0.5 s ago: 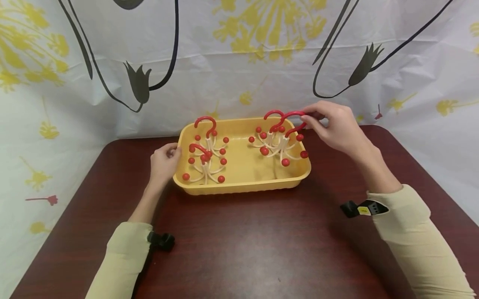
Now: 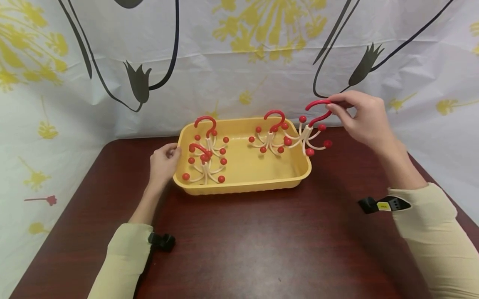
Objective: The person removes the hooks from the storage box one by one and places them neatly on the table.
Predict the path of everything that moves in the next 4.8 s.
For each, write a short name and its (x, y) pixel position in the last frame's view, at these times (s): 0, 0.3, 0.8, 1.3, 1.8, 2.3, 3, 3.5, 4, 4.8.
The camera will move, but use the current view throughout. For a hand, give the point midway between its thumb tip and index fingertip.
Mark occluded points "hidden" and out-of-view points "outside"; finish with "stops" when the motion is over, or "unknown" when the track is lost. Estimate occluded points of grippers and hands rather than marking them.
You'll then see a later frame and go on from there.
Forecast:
red and cream multi-prong hook: (307, 132) (316, 128) (325, 127) (324, 133) (322, 135) stops
right hand: (332, 105) (342, 100) (350, 99) (346, 109) (341, 112) (341, 112) (331, 102) (314, 104) (295, 109) (282, 115)

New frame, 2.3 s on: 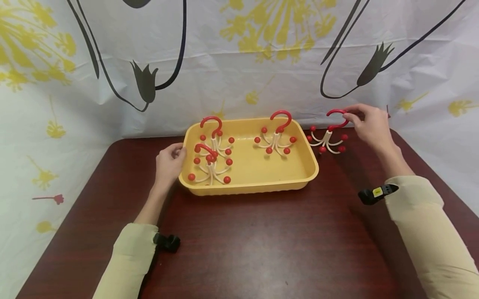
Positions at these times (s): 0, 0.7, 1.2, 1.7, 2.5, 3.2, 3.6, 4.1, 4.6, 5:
red and cream multi-prong hook: (276, 136) (276, 136) (276, 136) (276, 136) (277, 137) (275, 139) (276, 137) (288, 133) (311, 125) (338, 119)
right hand: (349, 112) (339, 103) (322, 105) (302, 110) (288, 116) (288, 115) (292, 112) (306, 104) (336, 93) (371, 82)

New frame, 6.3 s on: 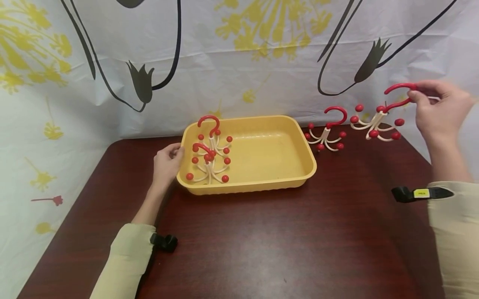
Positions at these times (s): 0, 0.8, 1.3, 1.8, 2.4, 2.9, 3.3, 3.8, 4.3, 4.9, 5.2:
red and cream multi-prong hook: (378, 118) (368, 129) (364, 133) stops
right hand: (418, 84) (397, 103) (391, 110) (390, 113) (391, 101) (359, 101) (329, 106) (292, 118) (257, 132) (223, 146) (214, 150)

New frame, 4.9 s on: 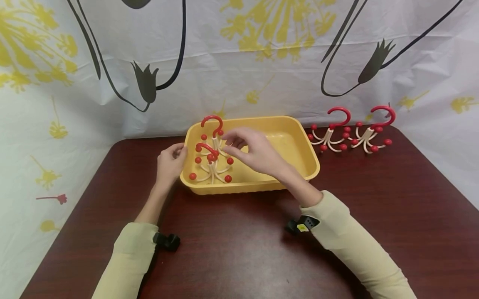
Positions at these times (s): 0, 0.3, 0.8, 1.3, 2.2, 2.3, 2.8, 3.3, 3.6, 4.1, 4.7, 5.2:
red and cream multi-prong hook: (213, 164) (213, 164) (212, 165) (212, 165) (216, 151) (220, 148) (241, 141) (267, 134) (287, 131) (321, 127) (362, 134) (380, 141)
right hand: (227, 146) (218, 150) (216, 151) (215, 149) (226, 129) (230, 125) (255, 114) (287, 103) (311, 99) (353, 90) (396, 99) (416, 108)

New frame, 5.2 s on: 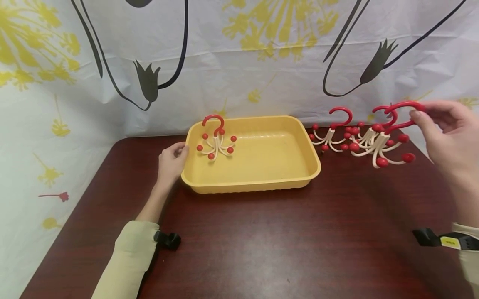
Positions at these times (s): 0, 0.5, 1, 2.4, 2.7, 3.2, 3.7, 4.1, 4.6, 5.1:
red and cream multi-prong hook: (381, 141) (389, 150) (391, 157) (387, 160) stops
right hand: (418, 109) (425, 122) (423, 132) (421, 136) (428, 127) (416, 121) (381, 121) (347, 120) (310, 120) (276, 124)

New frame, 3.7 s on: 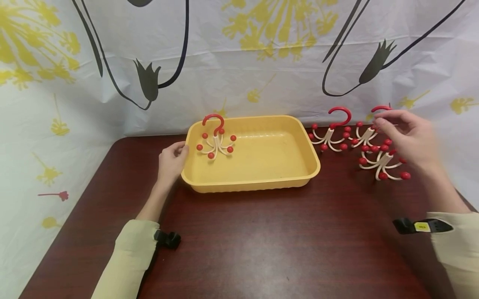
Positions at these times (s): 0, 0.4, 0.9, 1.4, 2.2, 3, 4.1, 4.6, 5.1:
red and cream multi-prong hook: (217, 138) (217, 138) (217, 138) (217, 138) (217, 138) (217, 138) (218, 143) (226, 139) (238, 132)
right hand: (380, 121) (346, 120) (309, 120) (276, 124) (240, 126) (225, 119) (226, 123) (234, 116) (247, 104)

